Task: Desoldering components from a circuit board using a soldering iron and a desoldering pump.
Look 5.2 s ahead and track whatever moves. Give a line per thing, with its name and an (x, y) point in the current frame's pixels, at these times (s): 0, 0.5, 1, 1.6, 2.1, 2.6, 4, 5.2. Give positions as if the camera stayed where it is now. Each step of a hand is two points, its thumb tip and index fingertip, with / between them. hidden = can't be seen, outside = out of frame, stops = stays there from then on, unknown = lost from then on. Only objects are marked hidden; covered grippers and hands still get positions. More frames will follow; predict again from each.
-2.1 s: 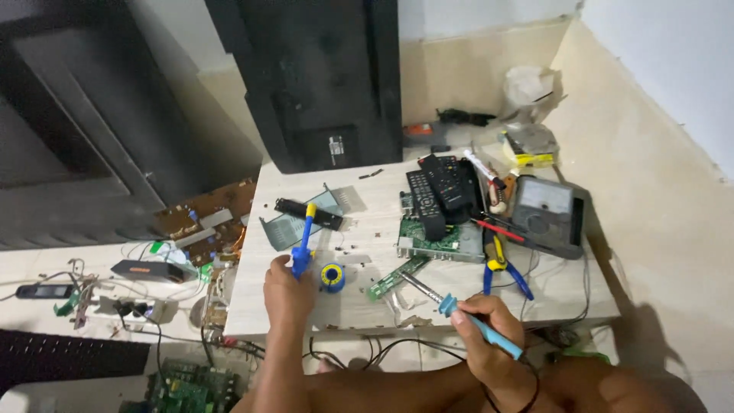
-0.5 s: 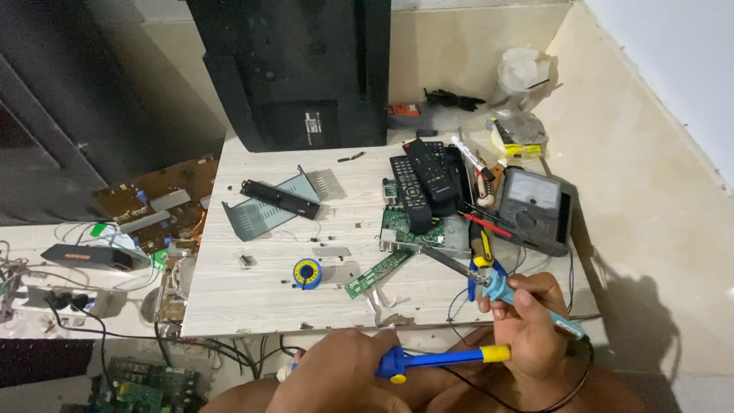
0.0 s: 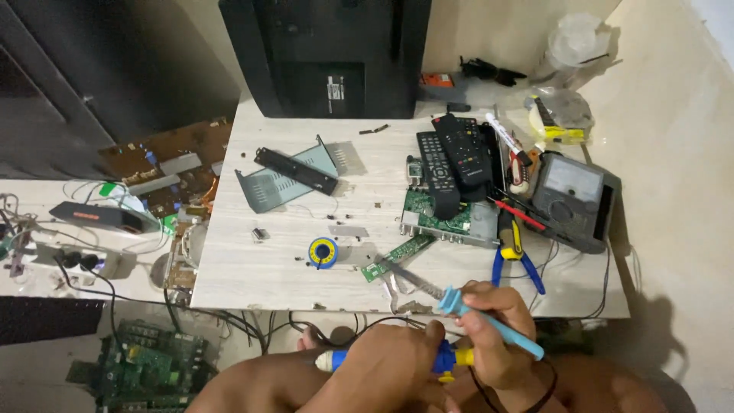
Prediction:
blue and yellow desoldering pump: (439, 359) (282, 258) (281, 231) (298, 224) (303, 227) (310, 229) (314, 230) (407, 338)
light blue soldering iron: (454, 303) (465, 272) (449, 298) (431, 310) (429, 309) (428, 309) (428, 307) (522, 272)
left hand: (435, 376)/(420, 343) (318, 287)/(316, 238) (267, 238)/(285, 207) (305, 241)/(306, 201) (311, 243)/(311, 202) (322, 244)/(316, 203) (325, 245)/(321, 204) (416, 388)/(400, 325)
right hand: (467, 320)/(469, 305) (471, 288)/(475, 273) (457, 311)/(462, 302) (439, 323)/(447, 317) (436, 323)/(444, 317) (437, 323)/(444, 318) (437, 321)/(444, 317) (548, 286)/(540, 276)

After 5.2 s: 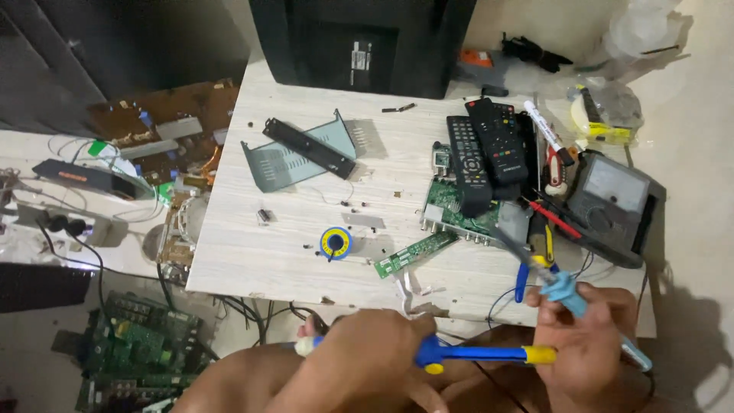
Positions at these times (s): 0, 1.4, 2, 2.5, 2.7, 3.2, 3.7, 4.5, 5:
blue and yellow desoldering pump: (429, 353) (278, 217) (294, 218) (308, 218) (310, 219) (316, 220) (321, 220) (343, 226) (314, 221)
light blue soldering iron: (562, 290) (453, 307) (447, 307) (447, 308) (447, 309) (447, 309) (447, 309) (447, 310) (497, 295)
left hand: outside/(420, 335) (276, 237)/(292, 185) (303, 231)/(309, 184) (322, 230)/(321, 184) (322, 233)/(322, 185) (329, 232)/(326, 186) (333, 232)/(331, 187) (362, 241)/(354, 195) (336, 247)/(334, 195)
right hand: (593, 309)/(584, 297) (459, 323)/(464, 313) (455, 322)/(460, 314) (456, 323)/(462, 315) (456, 324)/(460, 316) (457, 323)/(461, 316) (455, 322)/(461, 317) (453, 323)/(461, 320) (514, 311)/(515, 301)

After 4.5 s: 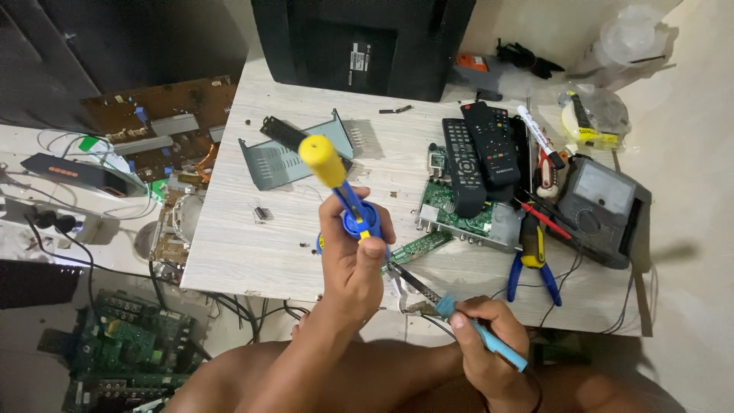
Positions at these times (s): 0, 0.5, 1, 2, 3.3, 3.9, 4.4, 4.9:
blue and yellow desoldering pump: (359, 219) (336, 212) (456, 348) (300, 203) (306, 243) stops
light blue soldering iron: (448, 307) (497, 293) (527, 298) (489, 288) (529, 293) (508, 297) (502, 300) (495, 304)
left hand: (375, 235)/(365, 191) (352, 239)/(348, 190) (457, 380)/(440, 332) (300, 228)/(288, 190) (430, 291)/(462, 262) (402, 283)/(427, 235) (395, 275)/(406, 227) (381, 274)/(393, 223)
right hand: (455, 320)/(462, 317) (514, 309)/(515, 299) (575, 322)/(550, 303) (512, 304)/(504, 291) (566, 296)/(545, 288) (539, 307)/(526, 296) (526, 318)/(516, 300) (508, 335)/(512, 309)

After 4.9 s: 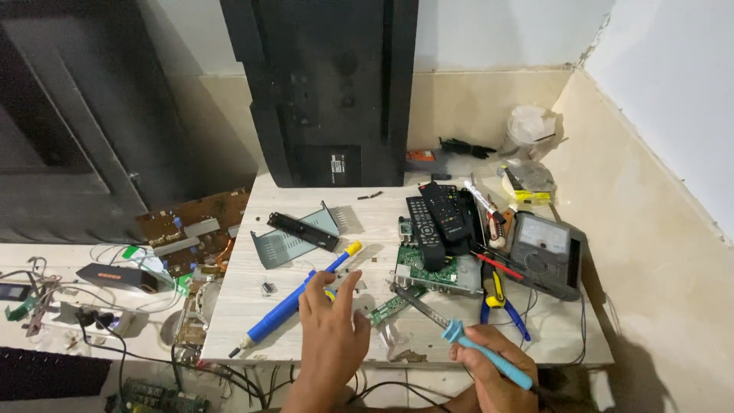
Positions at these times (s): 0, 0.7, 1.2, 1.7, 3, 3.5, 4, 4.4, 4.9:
light blue soldering iron: (454, 333) (446, 340) (446, 344) (450, 345) (464, 322) (474, 326) (471, 325) (477, 319) (472, 322)
narrow green circuit board with white cables: (393, 305) (393, 305) (393, 305) (393, 305) (425, 349) (430, 351) (429, 345) stops
left hand: (358, 318)/(361, 275) (355, 323)/(372, 284) (359, 321)/(374, 278) (354, 295)/(341, 305) (390, 353)/(395, 324) (402, 351)/(395, 321) (399, 339)/(400, 323) stops
right hand: (469, 358)/(467, 334) (453, 370)/(454, 352) (450, 376)/(451, 358) (453, 377)/(457, 360) (439, 367)/(454, 344) (451, 364)/(467, 349) (459, 353)/(461, 347) (454, 348)/(473, 337) (453, 357)/(468, 341)

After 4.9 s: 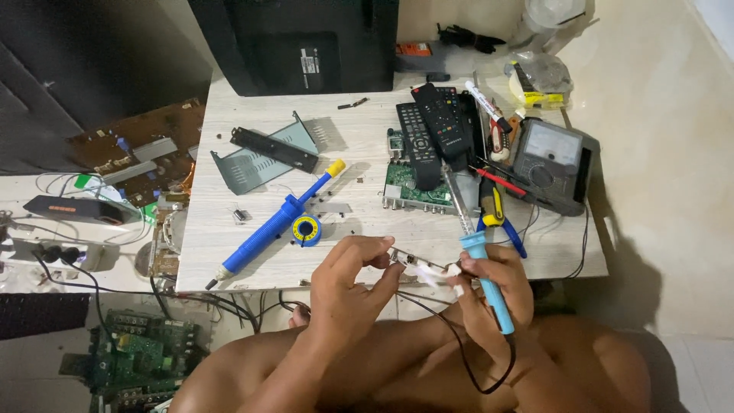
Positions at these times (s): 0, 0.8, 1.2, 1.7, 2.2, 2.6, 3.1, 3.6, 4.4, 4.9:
light blue soldering iron: (474, 243) (473, 264) (476, 264) (466, 263) (461, 272) (459, 273) (469, 266) (464, 271) (464, 264) (497, 254)
narrow green circuit board with white cables: (422, 263) (431, 287) (432, 286) (434, 285) (435, 295) (432, 297) (438, 285) (431, 287) (425, 275) (405, 260)
left hand: (395, 269)/(391, 243) (409, 303)/(408, 268) (411, 300)/(401, 275) (405, 304)/(401, 268) (401, 298)/(408, 276) (395, 298)/(408, 280) (395, 298)/(401, 266) (404, 300)/(401, 272) (395, 283)/(399, 255) (362, 260)/(364, 239)
right hand: (450, 279)/(469, 263) (439, 310)/(471, 288) (441, 309)/(477, 290) (439, 313)/(469, 286) (443, 322)/(470, 298) (440, 323)/(467, 299) (441, 310)/(473, 290) (440, 315)/(469, 293) (441, 297)/(463, 282) (487, 315)/(483, 277)

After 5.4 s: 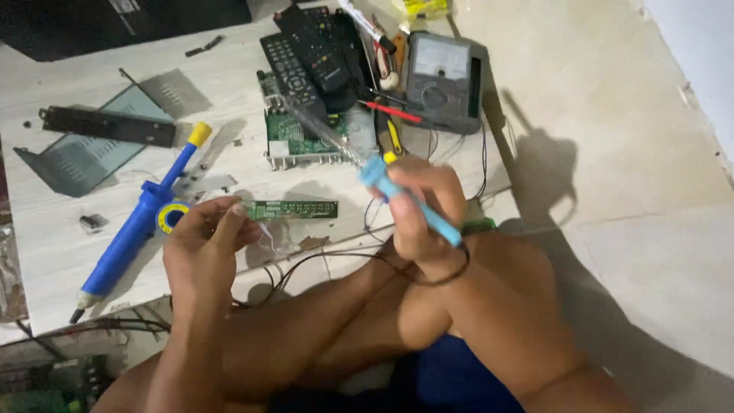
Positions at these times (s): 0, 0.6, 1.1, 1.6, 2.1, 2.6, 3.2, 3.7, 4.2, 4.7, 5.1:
light blue soldering iron: (375, 173) (358, 203) (354, 194) (336, 212) (331, 214) (329, 215) (333, 210) (333, 205) (319, 207) (339, 112) (347, 105)
narrow green circuit board with white cables: (289, 210) (288, 185) (278, 176) (279, 169) (280, 170) (281, 168) (278, 166) (278, 164) (268, 169) (213, 116) (294, 133)
left hand: (237, 210)/(236, 205) (239, 209)/(242, 205) (238, 208)/(237, 206) (245, 211)/(245, 205) (243, 213)/(244, 203) (243, 212)/(245, 202) (241, 208)/(243, 200) (239, 208)/(242, 199) (234, 211)/(237, 200) (143, 159)/(151, 146) (232, 136)/(238, 128)
right hand: (388, 189)/(383, 170) (371, 218)/(375, 204) (363, 208)/(372, 194) (345, 219)/(352, 210) (341, 224)/(346, 213) (338, 224)/(344, 214) (346, 221)/(348, 210) (345, 217)/(346, 206) (332, 222)/(332, 211) (360, 152)/(363, 120) (329, 143)/(340, 117)

